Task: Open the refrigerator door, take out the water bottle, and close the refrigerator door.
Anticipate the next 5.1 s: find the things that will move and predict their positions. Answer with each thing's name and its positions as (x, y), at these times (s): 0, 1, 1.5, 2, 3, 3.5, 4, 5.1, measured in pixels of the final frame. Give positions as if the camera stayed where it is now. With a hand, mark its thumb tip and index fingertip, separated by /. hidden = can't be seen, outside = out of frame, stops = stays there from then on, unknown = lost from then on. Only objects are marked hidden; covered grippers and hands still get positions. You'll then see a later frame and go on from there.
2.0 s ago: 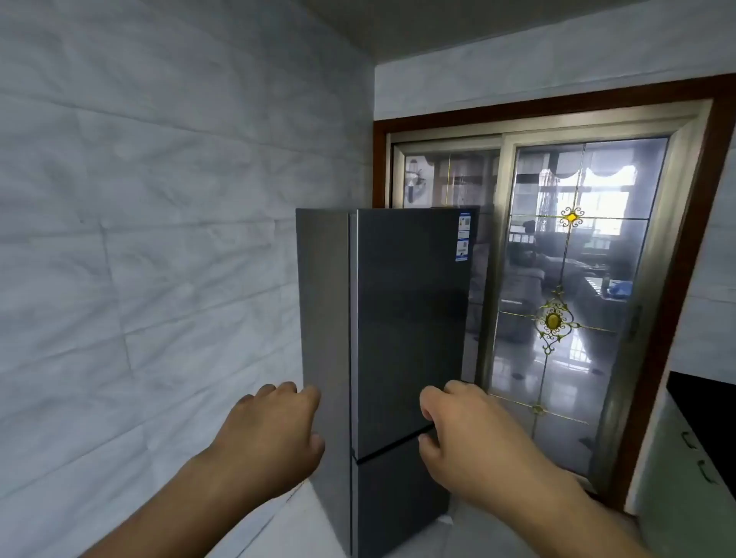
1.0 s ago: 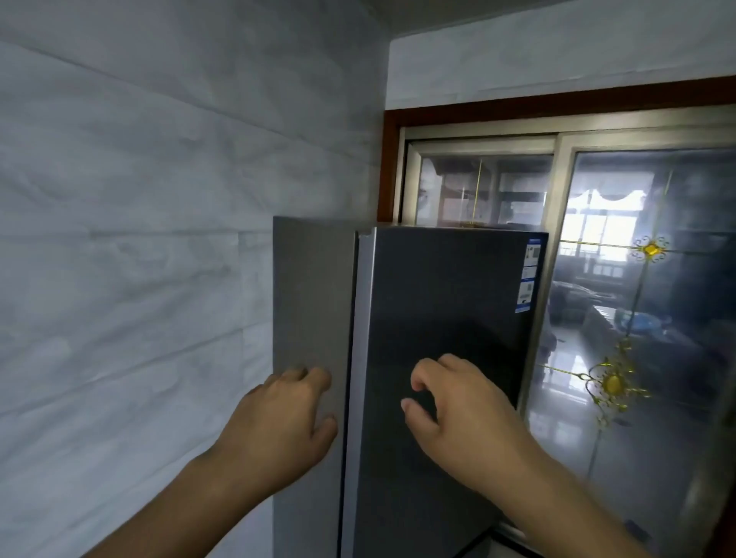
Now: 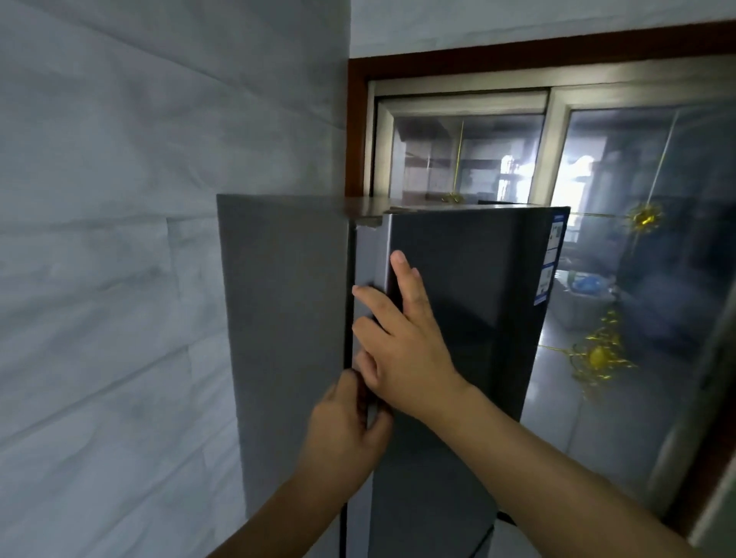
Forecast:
dark grey upper refrigerator door: (454, 374) (643, 447) (699, 440) (709, 382) (652, 353) (714, 371) outside (477, 387)
blue plastic water bottle: hidden (427, 320) (427, 320) (427, 320) (425, 313) (487, 325) (544, 369) (341, 384)
light blue bottle cap: hidden (434, 282) (434, 282) (434, 282) (424, 278) (485, 275) (542, 300) (340, 273)
left hand: (382, 408)/(378, 397) (724, 497)/(659, 426) outside (524, 365)/(517, 355) (440, 332)/(413, 315) (505, 352)/(475, 327) (559, 403)/(521, 377) (369, 437)/(308, 386)
right hand: (364, 341)/(365, 333) outside outside (599, 311)/(616, 324) (577, 319)/(596, 322) (588, 340)/(594, 328) outside (477, 368)/(523, 319)

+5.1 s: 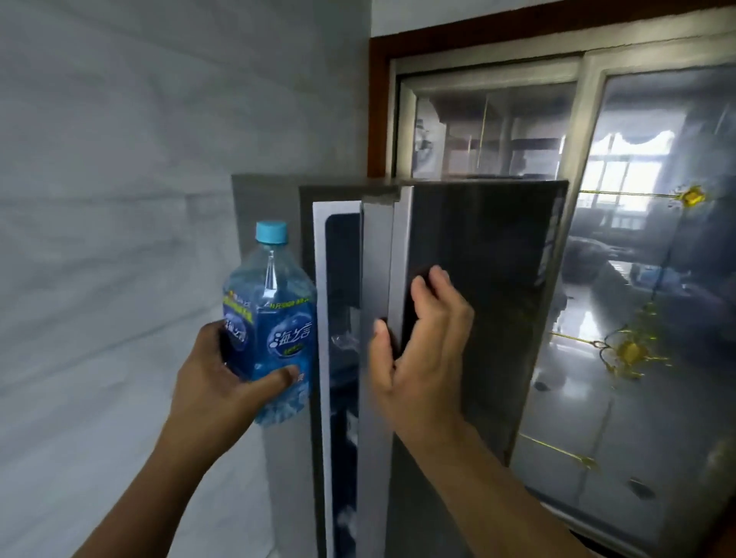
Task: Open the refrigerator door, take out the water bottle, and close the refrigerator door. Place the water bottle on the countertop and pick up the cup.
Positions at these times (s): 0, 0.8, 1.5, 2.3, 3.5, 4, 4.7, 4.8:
dark grey upper refrigerator door: (460, 362) (449, 383) (449, 383) hidden hidden hidden hidden hidden
blue plastic water bottle: (271, 328) (262, 356) hidden hidden hidden hidden hidden hidden
light blue bottle cap: (271, 232) (249, 237) outside hidden hidden hidden hidden hidden
left hand: (296, 375)/(251, 329) (278, 439)/(276, 351) unknown
right hand: (382, 319)/(418, 275) (355, 412)/(340, 413) unknown

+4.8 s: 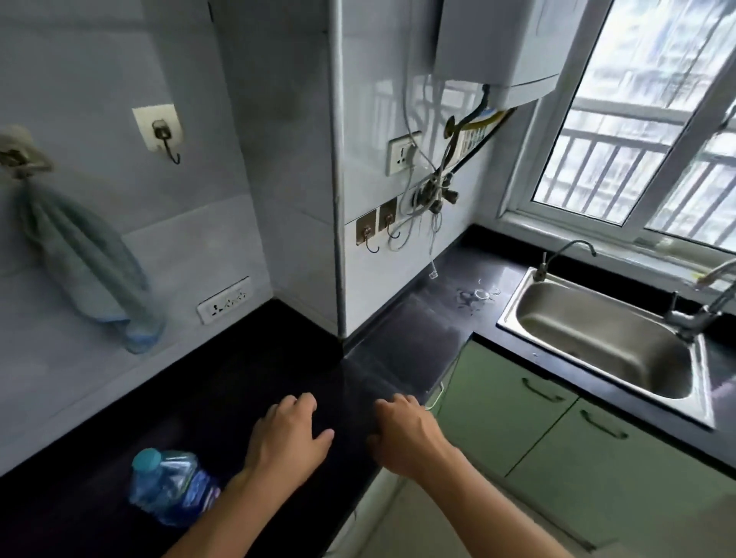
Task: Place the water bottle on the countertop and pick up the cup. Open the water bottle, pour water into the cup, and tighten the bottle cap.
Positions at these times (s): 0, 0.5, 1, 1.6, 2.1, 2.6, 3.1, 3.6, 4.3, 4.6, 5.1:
small clear glass cup with handle: (481, 299) (481, 299) (481, 299) (481, 299) (478, 293) (469, 295) (398, 363) (326, 479) (261, 525) (253, 536) (252, 533)
left hand: (337, 424)/(318, 402) (496, 356)/(474, 343) (497, 312)/(485, 303) (484, 295)/(471, 287) (482, 300)/(468, 296) (470, 322)/(454, 318) (424, 365)/(397, 351) (355, 484)/(327, 474) (280, 536)/(255, 526) (269, 548)/(244, 537) (202, 516)/(114, 529)
right hand: (375, 430)/(381, 416) (542, 363)/(546, 357) (549, 321)/(547, 317) (527, 299)/(529, 300) (502, 287)/(508, 290) (488, 292)/(492, 295) (426, 354)/(433, 356) (355, 464)/(362, 466) (283, 501)/(290, 504) (272, 514)/(279, 513) (229, 475)/(235, 472)

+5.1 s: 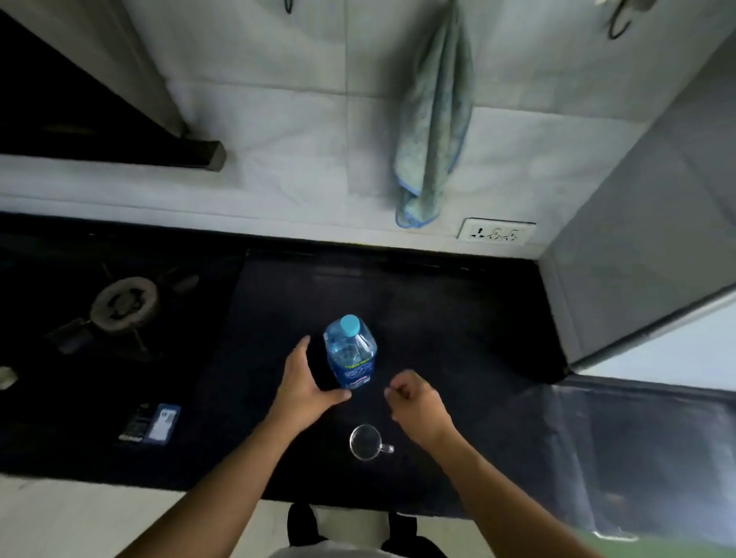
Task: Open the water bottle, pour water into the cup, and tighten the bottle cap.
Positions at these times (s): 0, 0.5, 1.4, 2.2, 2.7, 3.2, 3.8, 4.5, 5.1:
blue plastic water bottle: (351, 354) (354, 346) (417, 362) (458, 394) (443, 406) (398, 410) (307, 444) (297, 456) (295, 454)
light blue bottle cap: (350, 326) (355, 322) (495, 303) (530, 336) (553, 357) (528, 381) (522, 438) (513, 449) (500, 458)
left hand: (350, 395)/(306, 340) (371, 383)/(344, 340) (412, 407)/(435, 329) (451, 431)/(476, 382) (439, 449)/(461, 373) (398, 457)/(406, 386) (299, 487)/(298, 412) (295, 499)/(294, 424) (293, 494)/(299, 417)
right hand: (387, 391)/(392, 393) (372, 389)/(373, 395) (459, 277)/(487, 297) (517, 304)/(539, 323) (498, 327)/(532, 338) (485, 352)/(493, 363) (484, 407)/(490, 432) (475, 418)/(485, 440) (462, 433)/(475, 438)

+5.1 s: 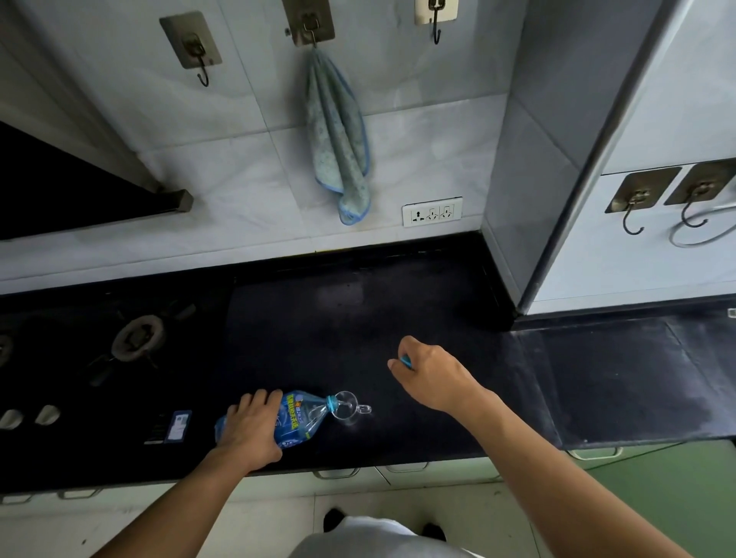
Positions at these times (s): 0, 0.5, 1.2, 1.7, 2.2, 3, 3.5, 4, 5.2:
blue plastic water bottle: (281, 420) (281, 420) (278, 423) (278, 424) (277, 423) (308, 400) (335, 375) (345, 360) (357, 343)
light blue bottle cap: (406, 361) (403, 369) (404, 372) (406, 376) (406, 376) (395, 353) (363, 329) (376, 322) (398, 299)
left hand: (282, 450)/(281, 389) (284, 450)/(279, 390) (283, 455)/(276, 393) (286, 456)/(276, 396) (288, 454)/(275, 396) (314, 431)/(298, 380) (336, 407)/(325, 351) (346, 394)/(340, 341) (355, 377)/(353, 316)
right hand: (391, 359)/(406, 363) (389, 367)/(405, 369) (388, 371)/(406, 373) (390, 372)/(413, 382) (389, 374)/(412, 381) (387, 354)/(386, 356) (364, 333)/(356, 317) (366, 292)/(397, 320) (382, 301)/(413, 305)

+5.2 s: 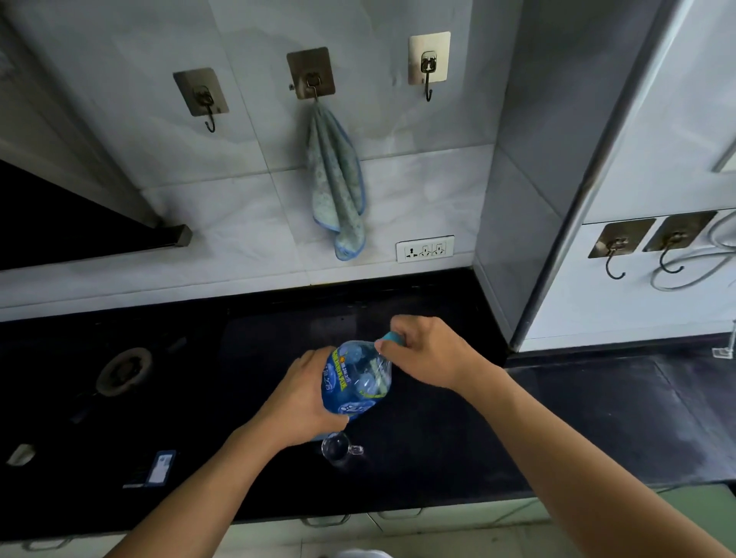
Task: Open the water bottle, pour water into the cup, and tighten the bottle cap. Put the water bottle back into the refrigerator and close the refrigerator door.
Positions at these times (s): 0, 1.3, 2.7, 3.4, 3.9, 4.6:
blue plastic water bottle: (351, 383) (356, 364) outside hidden hidden hidden
light blue bottle cap: (392, 341) hidden outside hidden hidden hidden
left hand: (348, 419)/(347, 355) (354, 404)/(348, 337) outside unknown
right hand: (377, 342)/(407, 347) (406, 318)/(423, 355) outside unknown

